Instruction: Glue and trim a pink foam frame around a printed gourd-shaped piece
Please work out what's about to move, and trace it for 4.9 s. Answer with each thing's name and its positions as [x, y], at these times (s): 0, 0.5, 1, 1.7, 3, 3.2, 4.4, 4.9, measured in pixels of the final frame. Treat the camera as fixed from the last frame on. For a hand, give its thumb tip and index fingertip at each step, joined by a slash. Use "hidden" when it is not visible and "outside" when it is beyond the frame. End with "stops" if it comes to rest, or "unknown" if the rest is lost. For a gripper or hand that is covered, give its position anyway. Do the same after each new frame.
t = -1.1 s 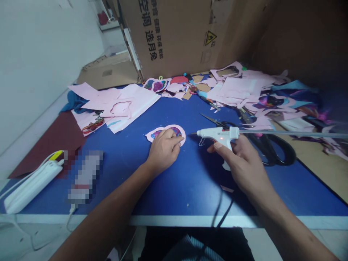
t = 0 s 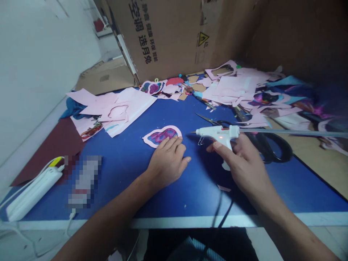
gourd-shaped printed piece with pink foam frame: [163, 136] [164, 135] [163, 135] [163, 135] [164, 134] [161, 130] [151, 129] [157, 133]
white hot glue gun: [221, 136] [222, 135] [222, 135] [224, 136] [223, 137] [219, 134] [183, 152] [182, 155]
left hand: [188, 158]/[185, 151] [185, 154]/[183, 148] [184, 153]/[184, 151] [186, 155]/[186, 146] [149, 129]/[146, 131] [146, 122]/[139, 125] [128, 115]/[125, 119] [135, 116]/[132, 119]
right hand: [213, 140]/[215, 142] [214, 139]/[216, 140] [215, 139]/[217, 140] [214, 140]/[217, 142] [216, 140]/[212, 138] [213, 139]/[208, 137] [185, 169]/[181, 166] [187, 167]/[185, 160]

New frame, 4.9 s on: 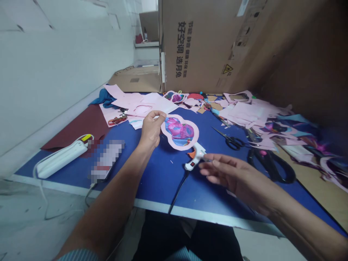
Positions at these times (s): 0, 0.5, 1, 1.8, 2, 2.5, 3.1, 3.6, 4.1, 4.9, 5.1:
gourd-shaped printed piece with pink foam frame: [180, 132] [187, 137] [191, 128] [191, 122] [190, 124] [194, 123] [194, 124] [193, 123] [197, 122] [198, 125] [200, 125]
left hand: [166, 114]/[162, 116] [176, 115]/[171, 118] [191, 123]/[188, 124] [187, 120]/[184, 129] [190, 124]/[188, 128] [183, 118]/[180, 126] [188, 129]/[184, 130] [186, 123]/[187, 130] [198, 127]/[195, 134] [194, 126]/[191, 132] [196, 126]/[191, 134]
right hand: [207, 161]/[203, 158] [190, 147]/[194, 153] [196, 139]/[198, 147] [202, 132]/[203, 140] [200, 133]/[202, 141] [205, 131]/[204, 139] [205, 129]/[206, 137] [205, 127]/[207, 130] [200, 134]/[195, 132] [230, 119]/[227, 121] [225, 123]/[224, 122]

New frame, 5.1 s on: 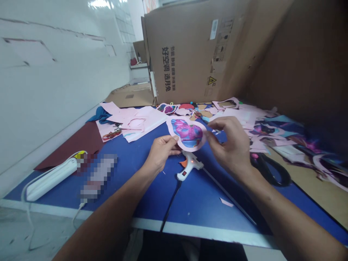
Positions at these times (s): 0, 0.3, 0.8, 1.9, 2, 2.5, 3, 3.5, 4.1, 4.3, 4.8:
gourd-shaped printed piece with pink foam frame: [187, 133] [184, 131] [187, 130] [164, 125] [163, 124] [187, 116] [186, 121] [185, 125] [194, 130] [196, 135] [172, 121]
small black scissors: [228, 148] [228, 148] [228, 148] [218, 142] [215, 141] [201, 136] [204, 136] [216, 119] [223, 117] [224, 117] [208, 124]
left hand: [182, 135]/[181, 143] [185, 138]/[184, 145] [191, 144]/[187, 147] [165, 130]/[162, 126] [165, 129]/[162, 127] [186, 119]/[185, 116] [185, 123]/[183, 122] [189, 125]/[183, 123] [195, 127]/[194, 127] [200, 133]/[198, 132] [176, 118]/[173, 118]
right hand: [208, 131]/[207, 129] [194, 143]/[187, 133] [194, 143]/[185, 134] [225, 148]/[221, 141] [223, 147]/[220, 138] [200, 139]/[192, 135] [197, 138]/[195, 133] [204, 130]/[208, 121] [211, 125]/[218, 118] [213, 125]/[218, 118] [202, 130]/[201, 130]

